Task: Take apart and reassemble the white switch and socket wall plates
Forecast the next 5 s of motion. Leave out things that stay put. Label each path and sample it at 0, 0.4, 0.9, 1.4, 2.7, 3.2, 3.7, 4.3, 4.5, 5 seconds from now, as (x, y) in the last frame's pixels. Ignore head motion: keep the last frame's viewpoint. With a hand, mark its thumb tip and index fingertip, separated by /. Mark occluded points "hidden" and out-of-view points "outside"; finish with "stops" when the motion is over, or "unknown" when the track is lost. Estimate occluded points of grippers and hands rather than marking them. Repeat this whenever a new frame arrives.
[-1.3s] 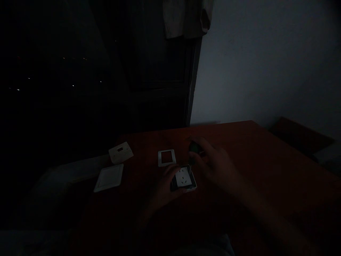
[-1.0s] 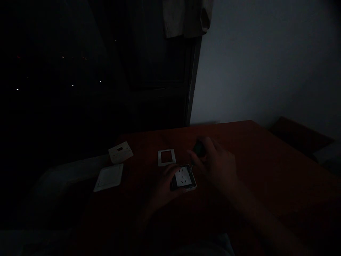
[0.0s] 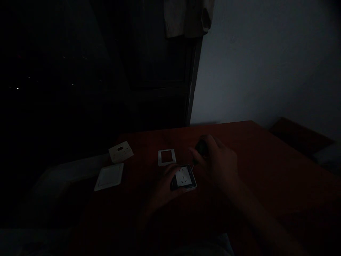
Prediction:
green-handled screwdriver: (197, 156) (204, 146) (196, 163) stops
left hand: (184, 190)/(183, 168) (184, 190)/(184, 168) (142, 183)/(145, 180) (143, 185)/(147, 182) (173, 176)/(176, 175) (173, 176)/(177, 176) stops
right hand: (191, 149)/(199, 145) (209, 141)/(216, 140) (201, 163)/(196, 167) (200, 165)/(198, 171) stops

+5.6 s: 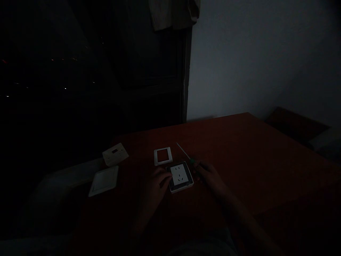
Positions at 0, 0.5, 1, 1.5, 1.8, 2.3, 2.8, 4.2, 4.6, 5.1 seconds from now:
green-handled screwdriver: (192, 161) (192, 161) (193, 159) (195, 149) (187, 155) (185, 157) (184, 157) (172, 159) (167, 156) (165, 156)
left hand: (169, 177)/(173, 177) (168, 178)/(173, 179) (168, 175)/(171, 173) (177, 192)/(172, 165) stops
right hand: (194, 163)/(193, 169) (194, 163)/(193, 169) (196, 165)/(192, 164) (200, 147)/(199, 139) (189, 150)/(187, 145) (187, 152)/(184, 147) (186, 152)/(182, 147) (173, 163)/(166, 153) (165, 157)/(162, 149) (164, 158)/(154, 146)

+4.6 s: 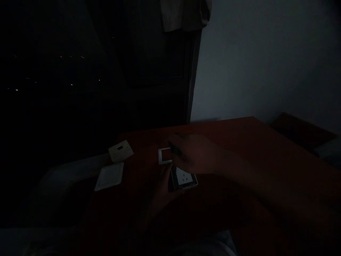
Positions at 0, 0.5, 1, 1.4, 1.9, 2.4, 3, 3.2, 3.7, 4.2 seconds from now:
right hand: (173, 155)/(170, 147) (172, 156)/(162, 144) (173, 150)/(166, 140) (174, 152)/(167, 143) (167, 153)/(163, 142) (169, 151)/(171, 144) (172, 152)/(171, 144) (173, 152)/(172, 144) (173, 154)/(170, 146) (172, 154)/(170, 147)

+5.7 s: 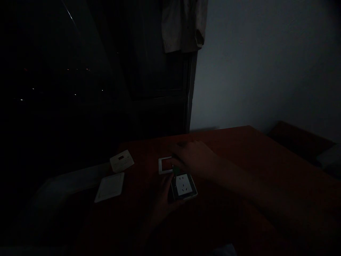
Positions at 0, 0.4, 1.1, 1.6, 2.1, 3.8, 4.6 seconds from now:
right hand: (171, 159)/(173, 154) (169, 162)/(170, 152) (173, 163)/(165, 153) (170, 163)/(166, 152) (170, 162)/(168, 152) (173, 164)/(171, 158) (174, 171)/(167, 161)

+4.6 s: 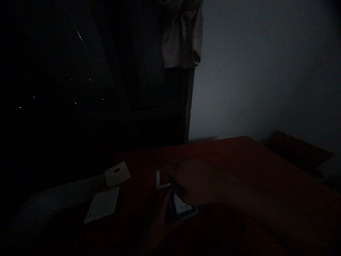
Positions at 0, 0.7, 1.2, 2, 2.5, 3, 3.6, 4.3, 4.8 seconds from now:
right hand: (173, 188)/(165, 177) (167, 178)/(171, 172) (171, 179)/(171, 173) (169, 177)/(172, 173) (169, 178)/(171, 170) (173, 178)/(171, 172) (173, 179)/(170, 172) (173, 178)/(174, 172) (174, 184)/(168, 172)

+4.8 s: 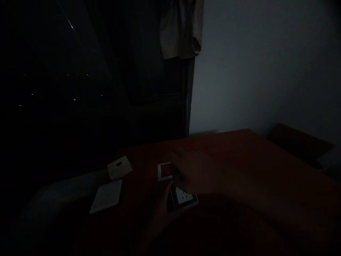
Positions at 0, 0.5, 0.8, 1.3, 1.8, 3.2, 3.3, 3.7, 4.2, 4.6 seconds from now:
green-handled screwdriver: (175, 173) (177, 172) (178, 172) (179, 172) (176, 172) (175, 172) (173, 172) (177, 172) (179, 172) (184, 172)
right hand: (174, 175)/(169, 164) (177, 172)/(172, 164) (171, 166)/(177, 160) (172, 169)/(173, 162) (171, 170)/(171, 164) (173, 174)/(167, 164) (173, 176)/(165, 167) (175, 173)/(173, 168) (179, 175)/(174, 169) (185, 173)/(180, 166)

